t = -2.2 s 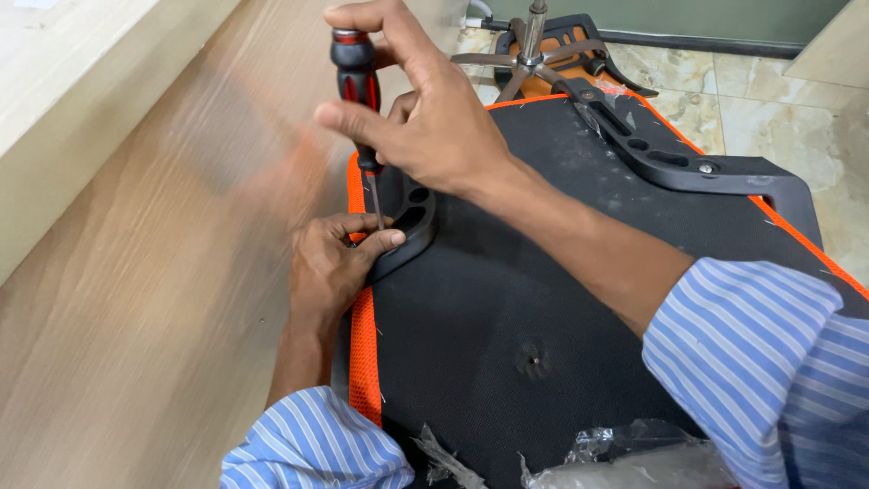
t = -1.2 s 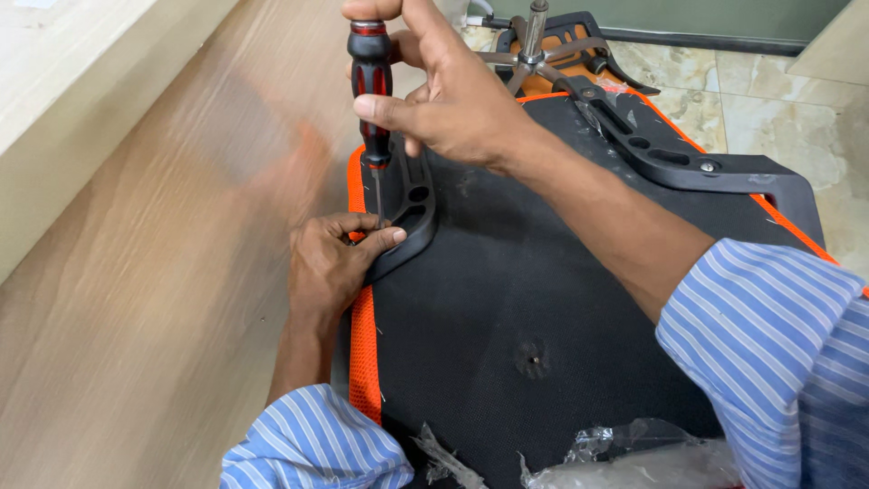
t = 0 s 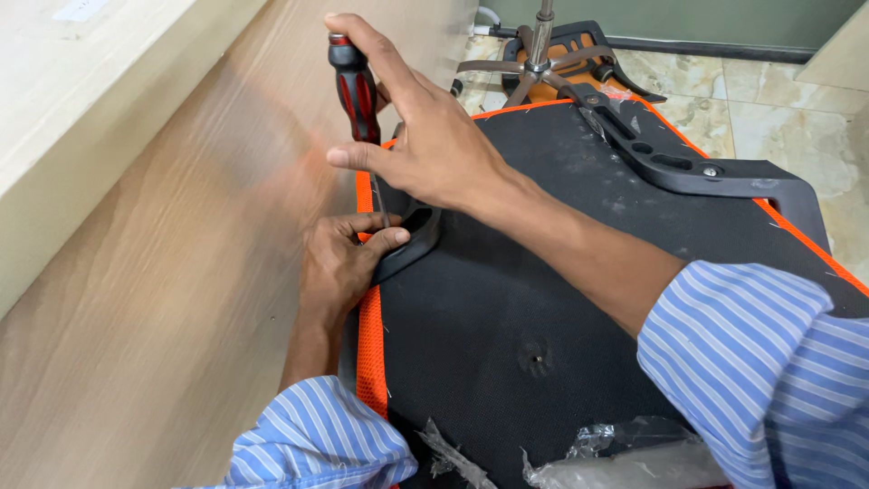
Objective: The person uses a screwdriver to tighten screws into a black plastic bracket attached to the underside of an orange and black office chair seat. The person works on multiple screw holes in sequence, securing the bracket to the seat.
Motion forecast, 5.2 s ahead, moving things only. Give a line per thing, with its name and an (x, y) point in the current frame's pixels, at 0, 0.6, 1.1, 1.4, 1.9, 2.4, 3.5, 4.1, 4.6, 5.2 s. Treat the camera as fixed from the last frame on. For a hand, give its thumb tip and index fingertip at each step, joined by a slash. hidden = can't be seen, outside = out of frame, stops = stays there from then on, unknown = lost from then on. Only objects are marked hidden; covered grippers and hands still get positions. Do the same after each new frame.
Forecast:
red and black screwdriver: (363, 121) (359, 131) (360, 140) (363, 145) (371, 141) (370, 132) (371, 148) (362, 135) (381, 128) (381, 132)
right hand: (322, 159)/(331, 7) (357, 157)/(345, 40) (332, 136)/(339, 94) (336, 168)/(356, 108) (385, 137)/(358, 140) (362, 126)/(353, 132) (395, 101)/(348, 143) (376, 108)/(343, 121) (387, 78)/(346, 105) (382, 84)/(357, 115)

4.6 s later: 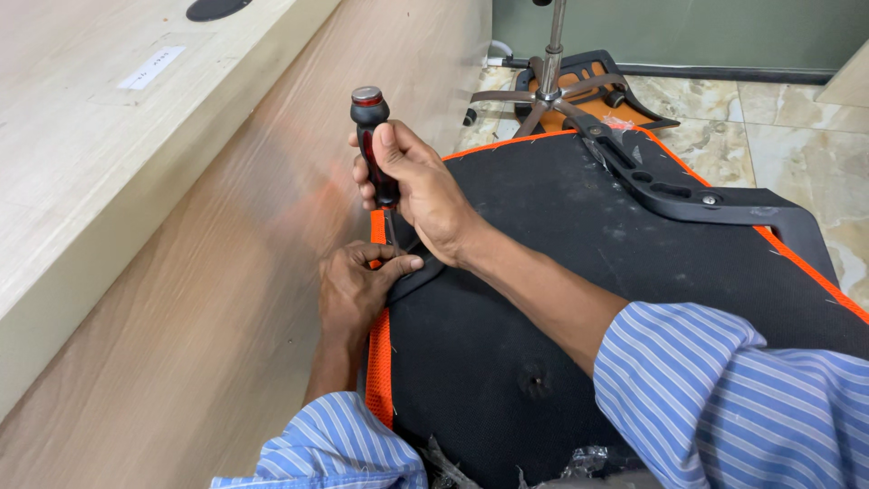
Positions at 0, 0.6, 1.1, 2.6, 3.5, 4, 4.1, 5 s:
red and black screwdriver: (380, 167) (380, 171) (406, 173) (386, 179) (377, 167) (399, 150) (392, 149) (384, 167)
right hand: (383, 126)/(350, 147) (378, 132)/(359, 155) (373, 114)/(388, 158) (342, 131)/(368, 115) (328, 170)/(355, 111) (363, 123)/(377, 82) (356, 131)/(373, 81) (346, 162)/(358, 103)

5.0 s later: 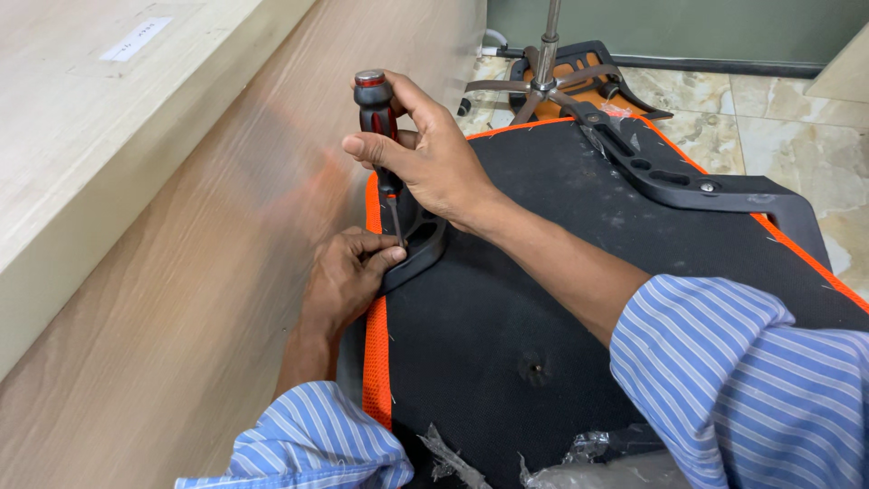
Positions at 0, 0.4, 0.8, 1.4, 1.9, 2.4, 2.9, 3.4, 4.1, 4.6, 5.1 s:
red and black screwdriver: (384, 152) (390, 151) (406, 150) (406, 151) (397, 152) (398, 150) (395, 145) (367, 160) (379, 167) (377, 164) (375, 148)
left hand: (402, 251)/(399, 240) (406, 247)/(398, 235) (342, 220)/(312, 222) (320, 193)/(351, 199) (381, 219)/(390, 208) (337, 231)/(339, 204) (401, 249)/(393, 231) (404, 250)/(397, 236) (409, 242)/(399, 237) (404, 241)/(395, 233) (404, 237)/(390, 228)
right hand: (346, 145)/(357, 86) (351, 145)/(374, 79) (369, 125)/(391, 86) (373, 131)/(394, 84) (371, 137)/(389, 80) (367, 143)/(400, 97) (380, 122)/(375, 71) (360, 136)/(348, 90) (309, 148)/(370, 125) (341, 199)/(368, 155) (341, 165)/(394, 145)

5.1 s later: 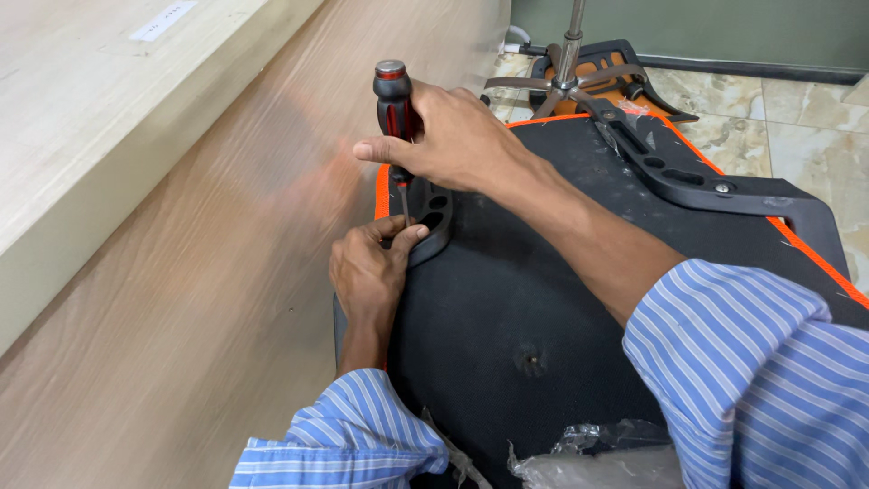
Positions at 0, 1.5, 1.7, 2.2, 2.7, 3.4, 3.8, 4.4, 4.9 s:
red and black screwdriver: (398, 140) (417, 137) (408, 133) (408, 135) (416, 136) (417, 133) (414, 134) (405, 143) (393, 148)
left hand: (423, 230)/(408, 221) (425, 231)/(406, 220) (424, 226)/(405, 218) (428, 232)/(404, 227) (426, 232)/(404, 222) (407, 248)/(414, 230) (406, 242)/(409, 224) (404, 236)/(410, 224) (412, 245)/(411, 230)
right hand: (364, 156)/(416, 138) (392, 151)/(385, 106) (382, 155)/(398, 91) (388, 163)/(396, 117) (398, 150)/(397, 104) (392, 148)/(400, 102) (390, 148)/(396, 104) (383, 163)/(390, 121) (364, 169)/(388, 107)

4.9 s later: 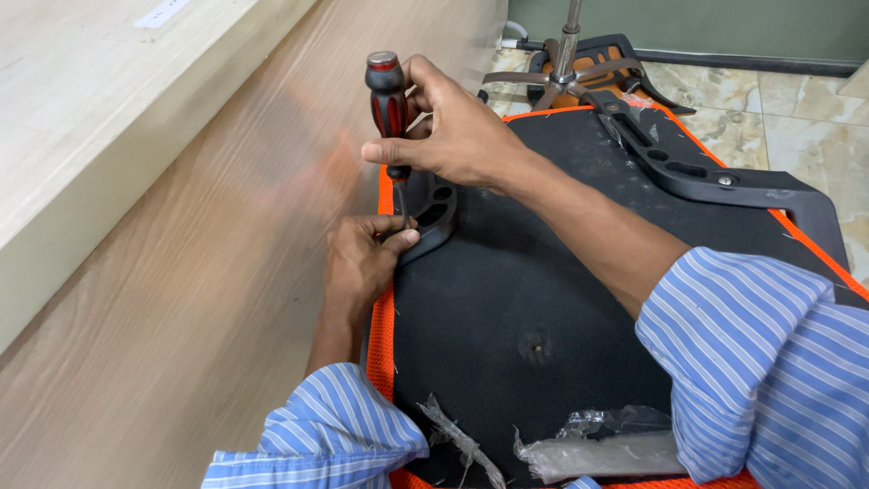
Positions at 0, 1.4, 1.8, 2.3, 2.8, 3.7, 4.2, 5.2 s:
red and black screwdriver: (394, 136) (416, 131) (425, 132) (437, 131) (435, 145) (418, 139) (416, 124) (397, 134)
left hand: (413, 236)/(412, 221) (430, 232)/(418, 216) (433, 233)/(420, 212) (432, 231)/(421, 215) (436, 225)/(425, 212) (430, 215)/(418, 207) (433, 216)/(415, 203) (425, 218)/(412, 208)
right hand: (365, 157)/(389, 95) (389, 147)/(394, 99) (402, 142)/(401, 101) (417, 147)/(450, 93) (410, 165)/(433, 105) (403, 163)/(411, 104) (400, 127)/(416, 84) (380, 144)/(391, 89)

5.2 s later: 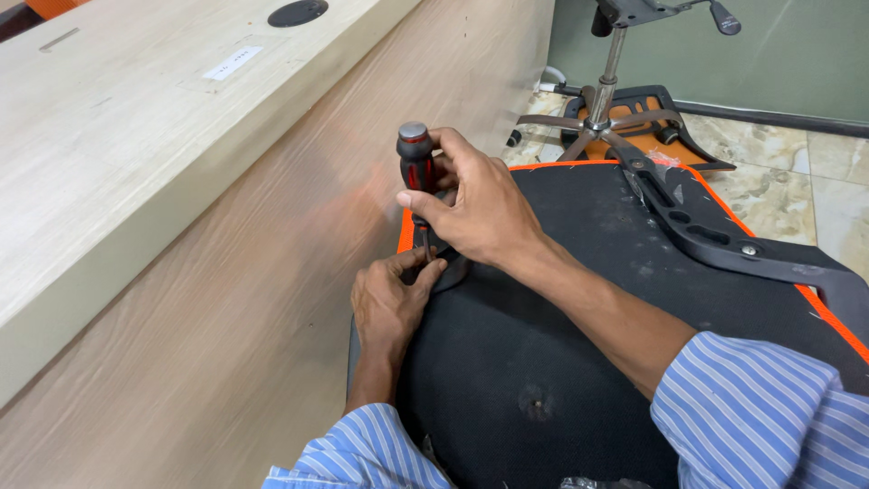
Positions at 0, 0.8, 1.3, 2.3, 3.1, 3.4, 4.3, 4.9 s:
red and black screwdriver: (421, 190) (426, 193) (439, 179) (432, 178) (431, 187) (434, 184) (429, 190) (442, 191)
right hand: (404, 199)/(418, 150) (408, 203)/(407, 167) (427, 184)/(430, 137) (419, 183)/(431, 137) (413, 199)/(434, 151) (416, 205)/(438, 163) (412, 201)/(423, 164) (416, 199)/(417, 145)

